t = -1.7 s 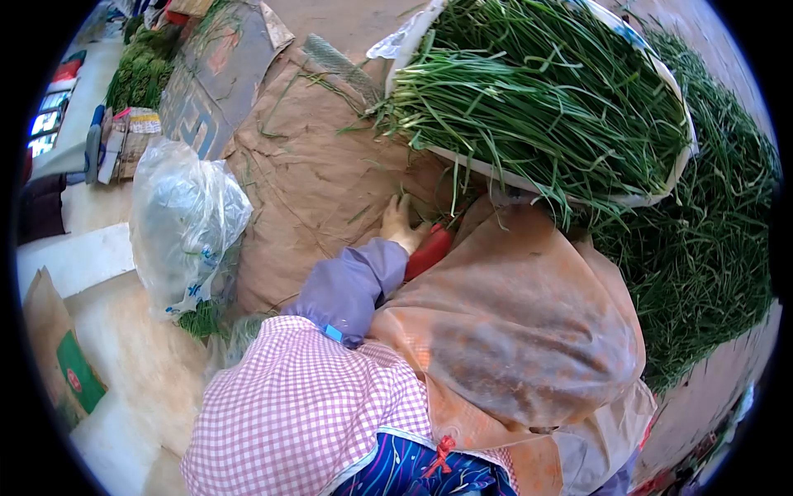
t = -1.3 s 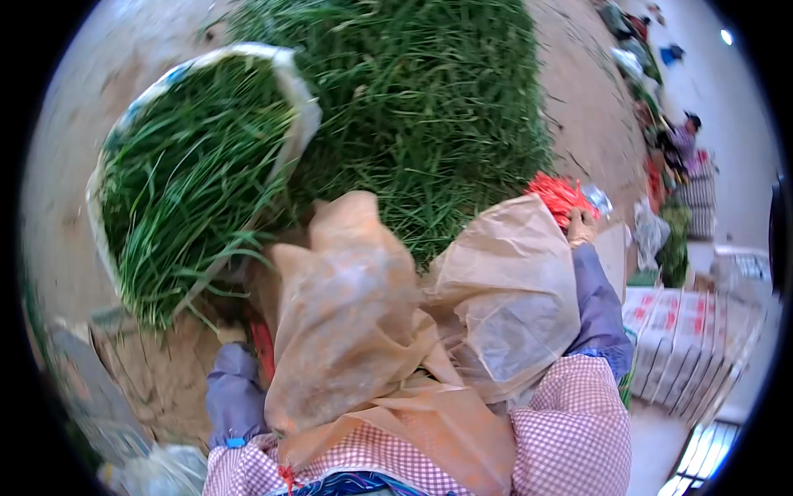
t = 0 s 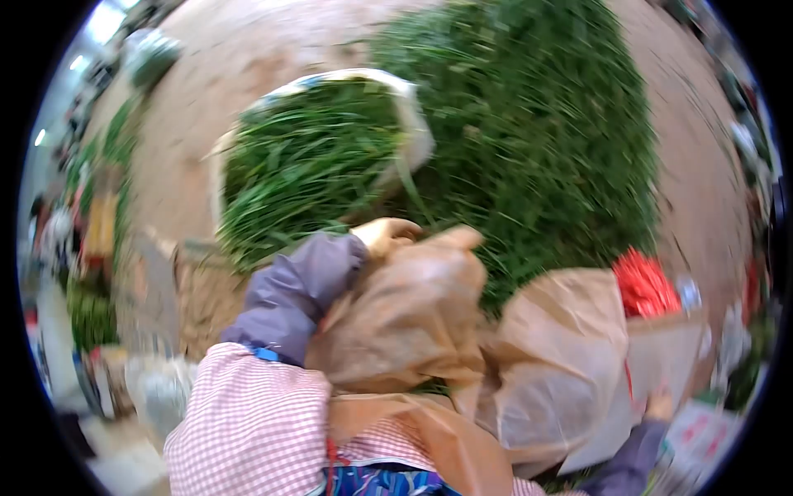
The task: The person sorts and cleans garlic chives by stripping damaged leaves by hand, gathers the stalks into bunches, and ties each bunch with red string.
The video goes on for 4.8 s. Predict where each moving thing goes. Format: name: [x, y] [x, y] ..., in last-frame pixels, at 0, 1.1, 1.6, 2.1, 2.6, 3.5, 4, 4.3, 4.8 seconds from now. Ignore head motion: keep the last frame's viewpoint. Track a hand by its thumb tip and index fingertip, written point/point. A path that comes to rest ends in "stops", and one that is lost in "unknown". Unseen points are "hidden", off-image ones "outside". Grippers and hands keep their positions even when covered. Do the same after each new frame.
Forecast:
bunch of garlic chives: hidden [263, 208] [257, 174] [251, 164] [234, 185] [325, 135] [276, 180] [354, 312] [432, 333]
left hand: [410, 245]/[416, 231] [225, 236]/[232, 238] [239, 234]/[243, 225] [241, 225]/[230, 213] [220, 184]/[220, 175] [311, 209]/[291, 171] [141, 111]/[178, 42] [294, 244]/[375, 272] [403, 406]/[438, 355]
right hand: [655, 386]/[658, 388] [275, 223]/[240, 190] [266, 183]/[265, 169] [264, 183]/[258, 169] [265, 206]/[251, 174] [325, 54]/[338, 35] [354, 20]/[339, 9] [484, 153]/[480, 152] [534, 193]/[533, 195]

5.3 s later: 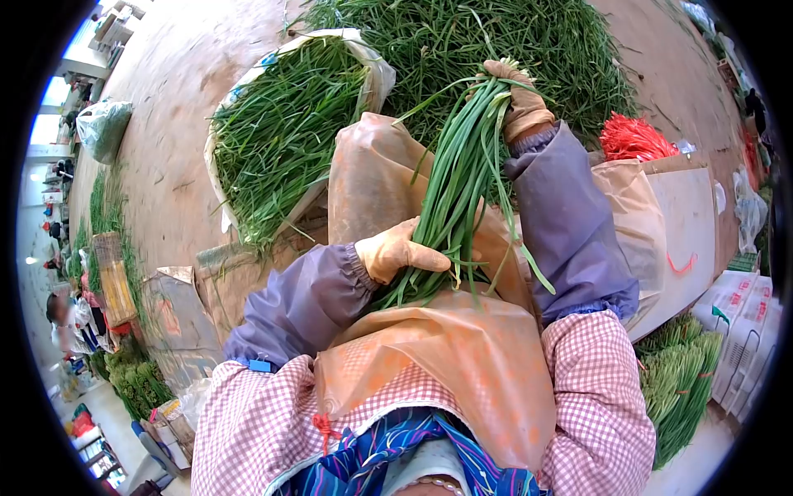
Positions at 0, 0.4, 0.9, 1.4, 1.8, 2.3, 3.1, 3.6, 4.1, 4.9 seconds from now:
bunch of garlic chives: [456, 186] [468, 187] [457, 60] [495, 1] [379, 158] [365, 187] [374, 196] [376, 204] [374, 197] [373, 208]
left hand: [449, 268]/[478, 233] [456, 268]/[477, 238] [458, 54]/[461, 62] [471, 48]/[459, 22] [336, 249]/[335, 210] [327, 266]/[330, 233] [327, 274]/[326, 227] [324, 280]/[325, 228] [328, 283]/[327, 228] [333, 283]/[330, 240]
right hand: [488, 61]/[485, 71] [508, 70]/[502, 79] [548, 126]/[545, 123] [477, 85]/[418, 75] [455, 88]/[434, 87] [544, 55]/[538, 65] [491, 81]/[492, 85] [514, 79]/[513, 77] [421, 150]/[414, 138] [449, 151]/[445, 145]

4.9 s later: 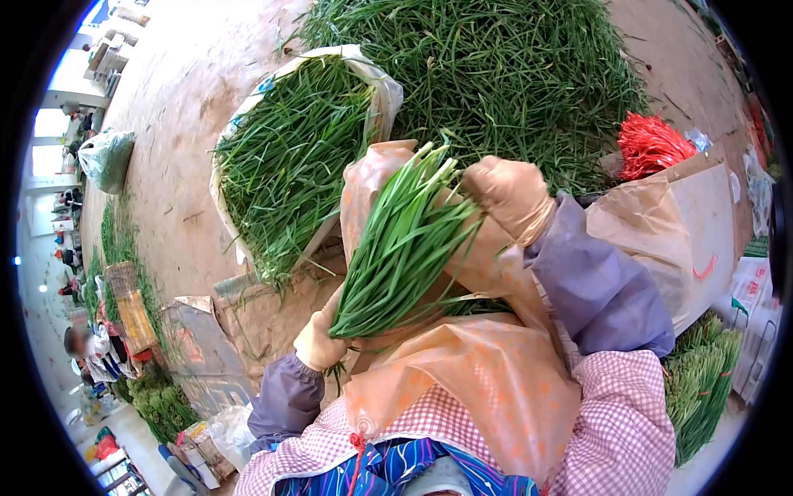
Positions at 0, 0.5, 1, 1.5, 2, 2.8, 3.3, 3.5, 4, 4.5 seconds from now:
bunch of garlic chives: [394, 248] [394, 248] [398, 246] [394, 245] [392, 246] [393, 248] [416, 258] [422, 267] [425, 262] [416, 289]
left hand: [360, 328]/[352, 285] [356, 332]/[357, 281] [368, 337]/[366, 296] [365, 329]/[369, 305] [367, 327]/[368, 305] [366, 337]/[368, 305] [332, 317]/[359, 280] [341, 319]/[370, 288] [362, 330]/[370, 292] [349, 381]/[353, 310]
right hand: [472, 185]/[468, 178] [453, 126]/[443, 130] [463, 212]/[459, 219] [509, 179]/[501, 163] [549, 138]/[544, 144] [543, 194]/[544, 178] [531, 167]/[459, 158] [538, 158]/[487, 154] [559, 225]/[530, 215] [515, 190]/[463, 174]

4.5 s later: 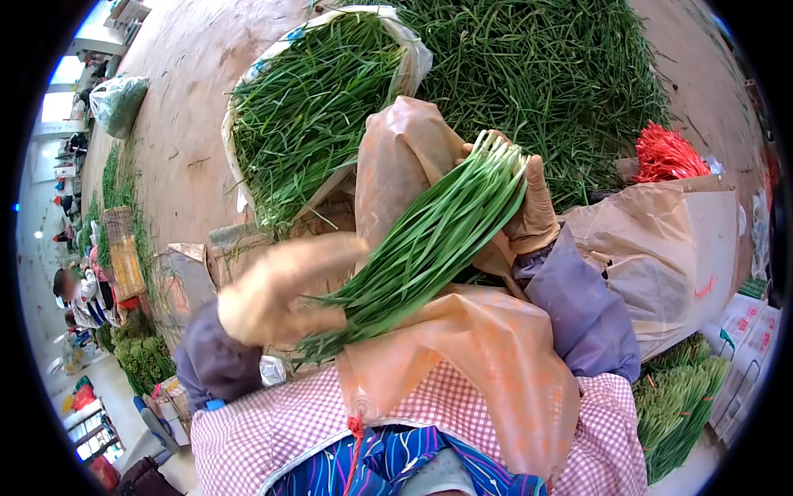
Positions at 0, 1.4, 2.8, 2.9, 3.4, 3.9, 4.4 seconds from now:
bunch of garlic chives: [428, 242] [482, 225] [508, 209] [567, 183] hidden hidden hidden
left hand: [346, 327]/[364, 246] [419, 156]/[427, 149] [539, 168]/[551, 118] [540, 216]/[549, 191] [518, 220]/[535, 205] [505, 192]/[522, 169] [303, 238]/[304, 234]
right hand: [542, 154]/[490, 135] [602, 113]/[596, 107] [622, 109]/[620, 115] [663, 103]/[657, 111] unknown

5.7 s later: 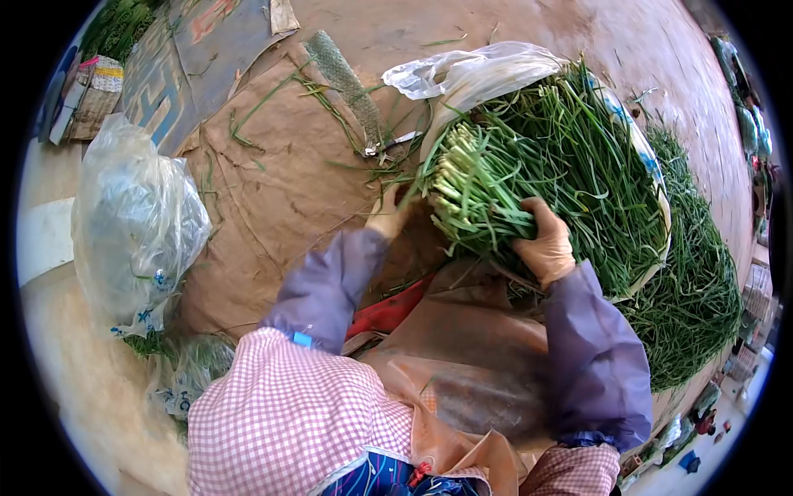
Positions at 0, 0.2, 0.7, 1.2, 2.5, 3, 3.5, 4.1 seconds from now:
bunch of garlic chives: [502, 213] [506, 223] [493, 239] [475, 229] [557, 217] [539, 216] [554, 223] [570, 223]
left hand: [410, 200]/[404, 180] [449, 275]/[424, 213] [474, 267]/[459, 231] [471, 258]/[464, 215] [510, 246]/[502, 202] [522, 212]/[526, 179] [471, 178]/[465, 174] [441, 241]/[427, 203]
right hand: [516, 237]/[521, 204] [526, 250]/[534, 218] [514, 271]/[525, 219] [457, 267]/[456, 162] [541, 223]/[559, 168] [512, 222]/[538, 176] [548, 217]/[568, 191] [572, 210]/[592, 188]

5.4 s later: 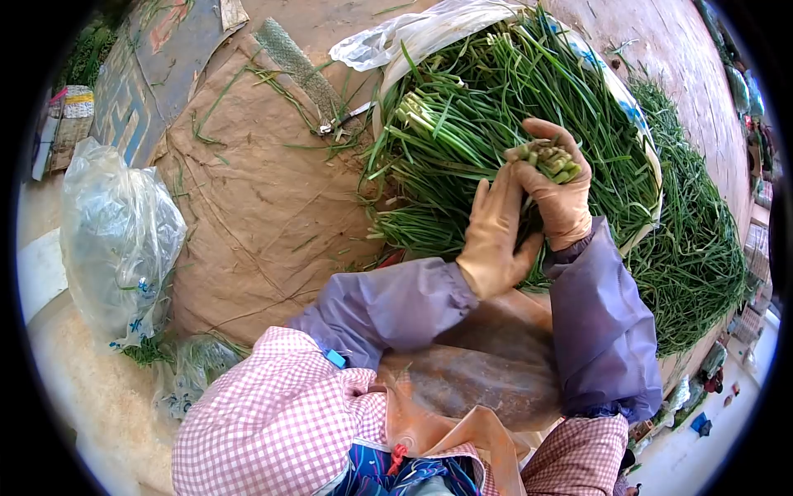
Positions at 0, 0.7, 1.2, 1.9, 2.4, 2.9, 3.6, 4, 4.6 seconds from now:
bunch of garlic chives: [535, 180] [615, 279] [678, 393] [494, 486] [511, 465] [540, 464] [492, 382] [554, 404] [582, 456]
left hand: [535, 228]/[522, 167] [499, 171]/[505, 150] [495, 176]/[508, 151] outside outside/[616, 485] outside/[537, 453] [531, 396]/[513, 384] [550, 430]/[549, 409] [504, 477]/[543, 443]
right hand: [515, 168]/[525, 127] [687, 292]/[708, 272] [709, 440]/[717, 433] [611, 492]/[629, 478] [594, 488]/[613, 471] [590, 455]/[596, 428] [530, 349]/[510, 336] [579, 389]/[580, 373] [593, 466]/[610, 449]

